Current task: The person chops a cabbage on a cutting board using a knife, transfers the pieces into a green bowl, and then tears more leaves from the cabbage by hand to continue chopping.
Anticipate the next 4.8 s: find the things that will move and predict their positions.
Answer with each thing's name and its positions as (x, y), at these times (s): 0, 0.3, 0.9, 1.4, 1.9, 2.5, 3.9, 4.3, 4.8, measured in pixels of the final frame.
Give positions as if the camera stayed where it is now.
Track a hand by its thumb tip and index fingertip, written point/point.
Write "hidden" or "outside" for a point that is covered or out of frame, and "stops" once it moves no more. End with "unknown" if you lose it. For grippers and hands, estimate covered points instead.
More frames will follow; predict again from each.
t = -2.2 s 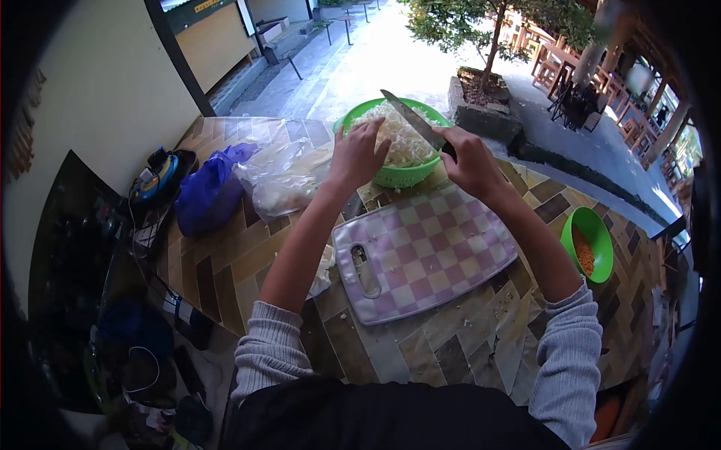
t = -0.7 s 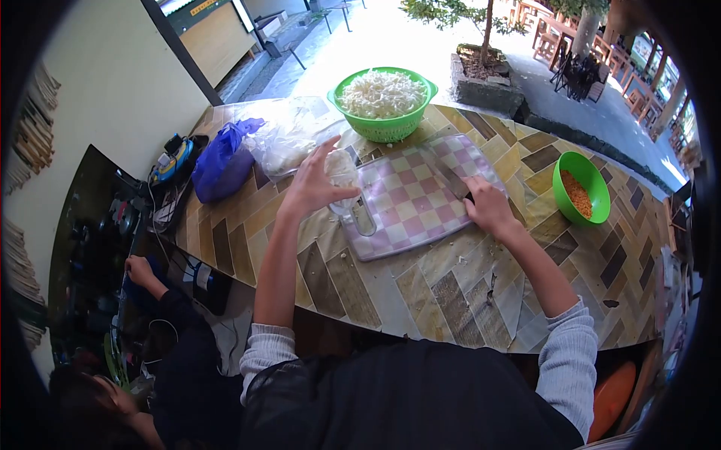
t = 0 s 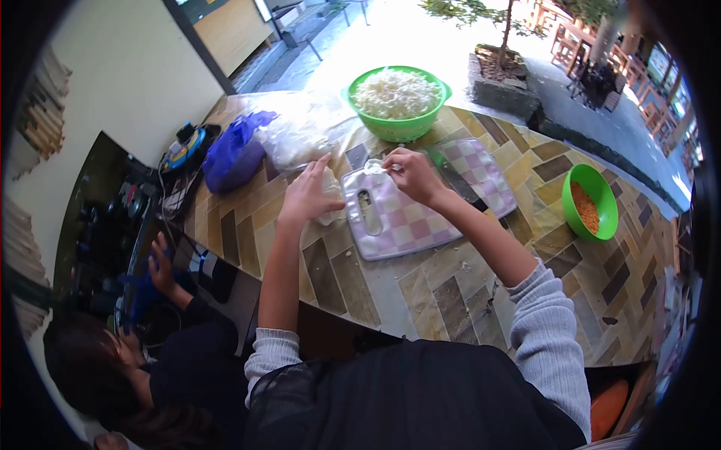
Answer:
kitchen knife with wooden handle: (467, 192) (467, 192) (467, 192) (475, 208) (513, 226) (525, 208) (499, 209) (502, 217) (502, 209)
pink and white checkered cutting board: (428, 199) (428, 199) (431, 197) (439, 202) (471, 212) stops
small piece of white cabbage leaf: (375, 169) (454, 170) (438, 174) (440, 177) (484, 194) (489, 194) (492, 199) stops
left hand: (343, 209)/(326, 154) (431, 164)/(415, 136) (432, 168)/(429, 164) (432, 170)/(431, 166) (480, 188)/(475, 184) (484, 201)/(483, 186) (488, 205)/(491, 199) stops
right hand: (390, 169)/(385, 168) (472, 179)/(465, 169) (486, 189)/(498, 171) (489, 189)/(498, 173) (525, 221)/(536, 214) (526, 229)/(532, 221) (499, 220)/(504, 231) (502, 228)/(506, 240) (503, 218)/(505, 231)

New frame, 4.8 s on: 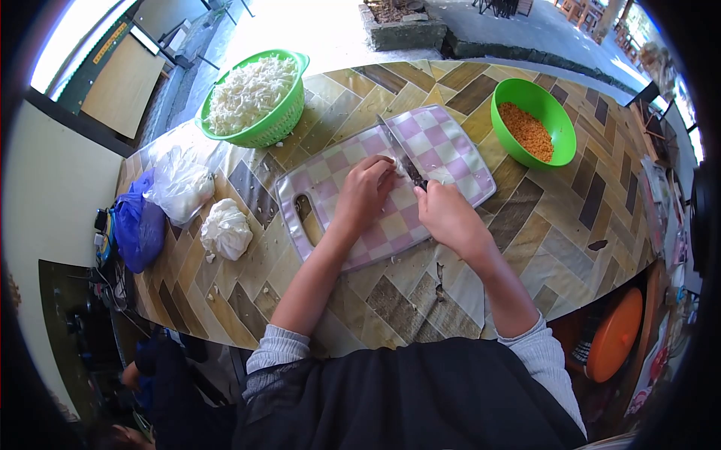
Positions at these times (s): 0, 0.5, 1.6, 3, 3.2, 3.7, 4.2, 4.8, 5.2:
kitchen knife with wooden handle: (415, 175) (411, 191) (421, 187) (398, 182) (397, 172) (397, 179) (397, 179) (403, 177) (395, 176)
left hand: (393, 175)/(393, 167) (391, 175)/(390, 165) (389, 174)/(387, 164) (385, 175)/(385, 168) (385, 178)/(386, 168) (385, 176)/(385, 169) (382, 179)/(384, 169) stops
right hand: (418, 188)/(429, 199) (411, 204)/(425, 211) (424, 203)/(437, 206) (408, 216)/(405, 177) (407, 209)/(407, 170) (401, 216)/(404, 178) (404, 216)/(407, 175) (406, 199)/(409, 165) (406, 211)/(404, 174)

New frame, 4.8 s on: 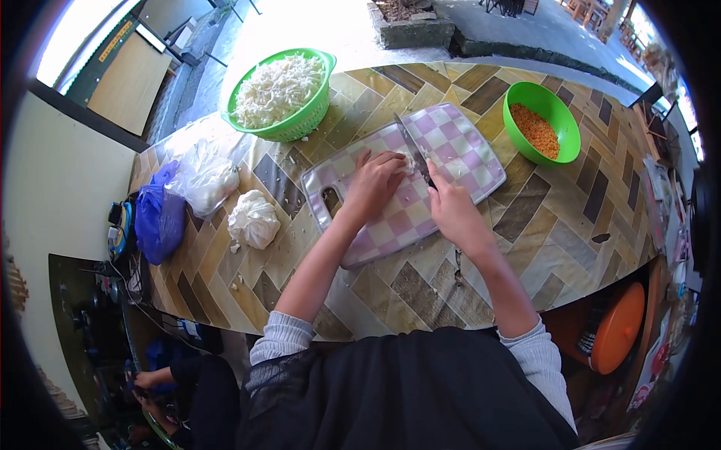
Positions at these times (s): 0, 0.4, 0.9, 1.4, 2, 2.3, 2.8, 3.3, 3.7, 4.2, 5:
kitchen knife with wooden handle: (426, 171) (418, 170) (418, 173) (410, 168) (418, 175) (417, 167) (415, 173) (418, 174) (412, 165) (409, 167) (419, 176)
right hand: (429, 191)/(431, 159) (428, 202)/(426, 168) (426, 196)/(427, 164) (420, 201)/(419, 163) (426, 209)/(427, 172) (421, 191)/(425, 157) (424, 211)/(423, 171) (423, 201)/(428, 167) (419, 199)/(422, 161) (415, 206)/(418, 168) (430, 205)/(427, 174)

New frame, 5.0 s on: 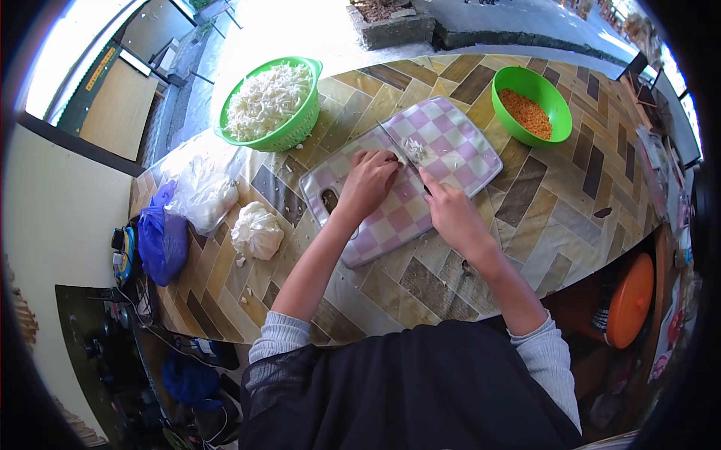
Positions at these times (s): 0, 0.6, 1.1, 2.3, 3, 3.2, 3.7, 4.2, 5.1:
left hand: (395, 173)/(398, 167) (396, 185)/(399, 167) (396, 188)/(395, 168) (392, 191)/(393, 171) (397, 193)/(392, 170) (396, 193)/(392, 171) (400, 195)/(392, 169) stops
right hand: (429, 198)/(424, 168) (425, 205)/(420, 171) (421, 191)/(420, 162) (418, 199)/(413, 164) (418, 194)/(414, 160) (419, 201)/(414, 169) (415, 187)/(413, 158) (422, 203)/(412, 169) (421, 205)/(414, 173)

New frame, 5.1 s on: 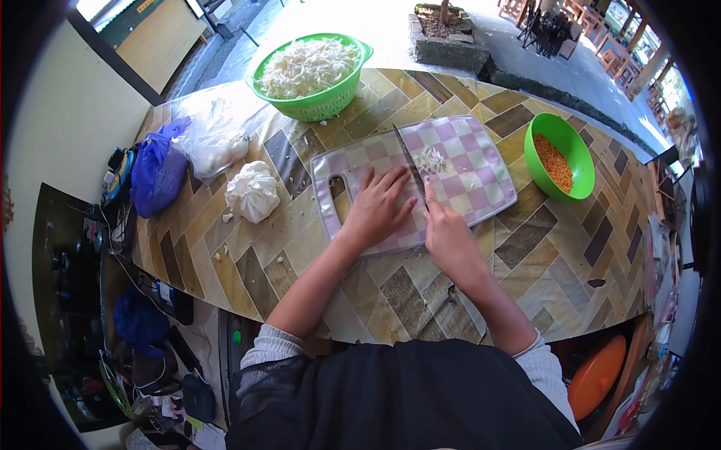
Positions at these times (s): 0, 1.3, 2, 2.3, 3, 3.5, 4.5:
right hand: (427, 217)/(430, 182) (433, 207)/(433, 176) (444, 228)/(440, 191) (434, 226)/(429, 190) (429, 221)/(430, 189) (425, 217)/(423, 181) (417, 219)/(418, 186)

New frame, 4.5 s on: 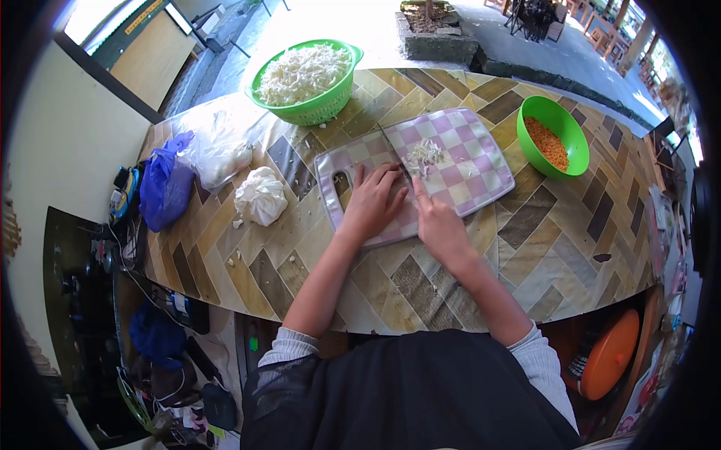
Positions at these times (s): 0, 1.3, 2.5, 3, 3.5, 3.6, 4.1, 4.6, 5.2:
kitchen knife with wooden handle: (410, 178) (469, 162) (444, 194) (370, 107) (325, 53) (327, 56) (324, 55) (330, 59) (331, 65)
small piece of white cabbage leaf: (425, 154) (428, 155) (404, 164) (318, 90) hidden hidden hidden hidden hidden
left hand: (403, 190)/(399, 173) (404, 172)/(401, 146) (404, 172)/(401, 157) (321, 95)/(314, 83) (287, 66)/(274, 50) (306, 80)/(294, 60) (310, 69)/(296, 42) (281, 64)/(277, 57) (298, 66)/(288, 48)
right hand: (419, 209)/(417, 177) (485, 181)/(485, 166) (459, 207)/(457, 197) (392, 114)/(391, 107) (349, 67)/(340, 50) (349, 68)/(340, 52) (341, 68)/(341, 54) (367, 72)/(351, 56) (363, 73)/(350, 62)

